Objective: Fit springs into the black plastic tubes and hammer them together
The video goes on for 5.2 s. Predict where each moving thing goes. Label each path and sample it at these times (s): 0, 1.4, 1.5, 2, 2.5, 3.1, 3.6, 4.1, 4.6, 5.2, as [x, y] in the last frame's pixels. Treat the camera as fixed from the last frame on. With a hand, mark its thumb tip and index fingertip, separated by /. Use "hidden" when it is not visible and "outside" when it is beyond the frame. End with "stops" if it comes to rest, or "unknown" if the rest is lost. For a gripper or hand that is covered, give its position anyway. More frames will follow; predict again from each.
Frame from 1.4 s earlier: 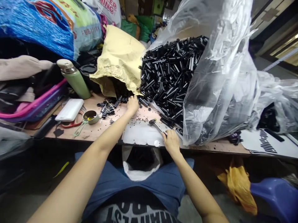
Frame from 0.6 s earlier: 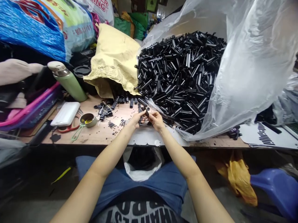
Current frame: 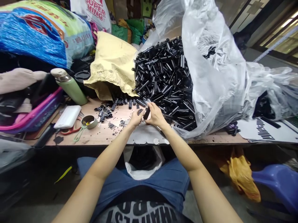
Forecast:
small hammer with black handle: [161, 131] [161, 131] [161, 131] [167, 133] [153, 136] [163, 126] [168, 130] stops
black plastic tube: [147, 113] [143, 136] [145, 134] [146, 134] [139, 136] [151, 162] hidden hidden hidden hidden
black plastic tube: hidden [134, 126] [134, 126] [134, 126] [134, 126] [132, 124] [143, 132] [152, 133] [156, 130] [156, 130]
black coiled spring piece: hidden hidden hidden hidden hidden hidden hidden [119, 99] [141, 120] [142, 122]
left hand: [146, 111]/[143, 113] [145, 137]/[146, 128] [144, 137]/[147, 131] [143, 137]/[148, 132] [151, 143]/[150, 132] [136, 131]/[141, 129] [144, 127]/[143, 128] [120, 102]/[120, 97] [143, 121]/[144, 117] [145, 122]/[145, 120]
right hand: [146, 120]/[148, 103] [142, 142]/[145, 127] [149, 140]/[151, 128] [167, 143]/[168, 143] [154, 145]/[154, 149] [166, 130]/[168, 131] [142, 139]/[143, 120] [149, 141]/[153, 124] [153, 138]/[158, 121] [152, 138]/[158, 121]

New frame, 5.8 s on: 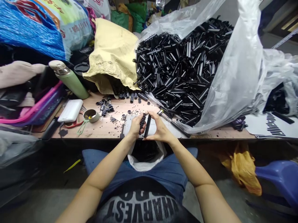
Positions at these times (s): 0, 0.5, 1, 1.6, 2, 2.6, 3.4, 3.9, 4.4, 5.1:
small hammer with black handle: [173, 123] [173, 123] [173, 123] [157, 129] [142, 130] [158, 123] [163, 124] [167, 125] stops
black plastic tube: [148, 126] [145, 126] [149, 126] [145, 126] [142, 130] hidden hidden hidden hidden hidden
black plastic tube: hidden hidden hidden hidden hidden hidden [144, 122] [151, 128] [151, 121] [144, 118]
black coiled spring piece: hidden hidden hidden hidden hidden hidden [140, 116] [135, 115] [135, 117] [136, 121]
left hand: [143, 113]/[147, 119] [146, 115]/[147, 116] [147, 129]/[150, 123] [145, 129]/[150, 124] [150, 132]/[153, 125] [129, 91]/[129, 91] [147, 117]/[143, 119] [138, 113]/[138, 111] unknown
right hand: [145, 140]/[149, 112] [143, 138]/[145, 114] [149, 131]/[152, 118] [161, 131]/[161, 137] [146, 131]/[148, 133] [158, 113]/[161, 113] [150, 118]/[146, 114] [146, 135]/[150, 117] [147, 123]/[148, 113] [141, 119]/[140, 116]

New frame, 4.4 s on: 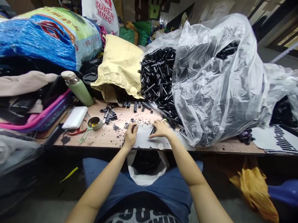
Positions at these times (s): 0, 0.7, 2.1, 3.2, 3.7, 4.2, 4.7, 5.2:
small hammer with black handle: [170, 137] [170, 137] [170, 137] [170, 137] [164, 135] [161, 136] [155, 134] [163, 130]
black plastic tube: [153, 131] [147, 128] [150, 132] [150, 132] [146, 134] [143, 135] [148, 135] hidden
black coiled spring piece: [138, 127] [139, 130] [141, 134] hidden hidden hidden hidden hidden
right hand: [149, 133]/[151, 122] [144, 129]/[143, 126] [145, 146]/[149, 120] [159, 138]/[162, 130] [170, 143]/[170, 148] [167, 150]/[166, 150] [161, 144]/[164, 146] [159, 118]/[159, 117]

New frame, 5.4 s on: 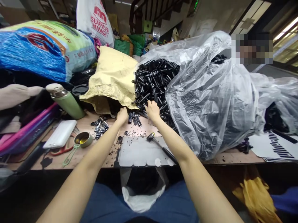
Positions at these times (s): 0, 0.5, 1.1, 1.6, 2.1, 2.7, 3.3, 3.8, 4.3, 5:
small hammer with black handle: [162, 147] [162, 147] [162, 147] [162, 147] [162, 147] [162, 147] [159, 167] [137, 179] [153, 150] [156, 157]
black plastic tube: hidden [145, 128] [151, 155] [139, 150] [143, 153] [147, 149] [142, 150] [138, 154] [150, 191] hidden
black coiled spring piece: hidden [140, 134] [130, 144] [137, 153] [141, 156] hidden hidden hidden hidden hidden
left hand: [127, 112]/[127, 111] [144, 124]/[140, 126] [137, 133]/[139, 131] [141, 136]/[143, 139] [146, 138]/[148, 144] [145, 152]/[150, 146] [140, 155]/[146, 148] [152, 164]/[148, 147] [141, 141]/[141, 135] [135, 121]/[133, 121]
right hand: [146, 107]/[148, 105] [146, 131]/[148, 129] [146, 168]/[148, 142] [133, 166]/[141, 135] [141, 162]/[146, 139] [160, 150]/[163, 145] [169, 170]/[169, 172] [149, 177]/[150, 175] [161, 156]/[163, 156] [140, 122]/[140, 125]

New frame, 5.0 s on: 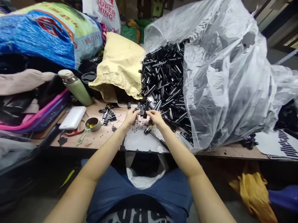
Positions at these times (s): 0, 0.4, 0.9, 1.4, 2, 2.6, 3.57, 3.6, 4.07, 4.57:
small hammer with black handle: [157, 138] [157, 138] [157, 138] [157, 138] [157, 138] [166, 143] [166, 150] stops
black plastic tube: [146, 110] [145, 128] [148, 142] [134, 140] [137, 138] [149, 140] hidden hidden hidden hidden
black coiled spring piece: [136, 110] [137, 129] [140, 138] [131, 143] hidden hidden hidden hidden hidden hidden
white woven sack: [146, 170] [146, 170] [146, 170] [146, 170] [146, 170] [146, 170] [142, 171] [141, 171] [142, 167] [136, 164]
left hand: [141, 111]/[140, 111] [144, 122]/[143, 122] [143, 127]/[147, 126] [136, 127]/[138, 131] [139, 138]/[139, 130] [145, 143]/[151, 139] [139, 169]/[135, 170] [138, 168]/[132, 169] [131, 171]/[126, 172] [121, 158]/[122, 164]
right hand: [146, 112]/[146, 115] [141, 143]/[144, 119] [145, 159]/[152, 126] [131, 153]/[135, 126] [134, 145]/[138, 129] [169, 151]/[168, 154] [151, 171]/[153, 172] [148, 178]/[151, 178] [134, 189]/[138, 184] [149, 175]/[151, 169]

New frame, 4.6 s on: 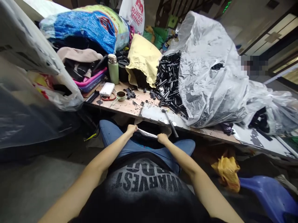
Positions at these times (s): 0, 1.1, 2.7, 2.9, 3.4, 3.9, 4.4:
white woven sack: [147, 132] [150, 137] [149, 140] stops
left hand: [136, 126]/[137, 130] [142, 105]/[139, 102] unknown
right hand: [156, 141]/[157, 138] [151, 148]/[151, 147] unknown

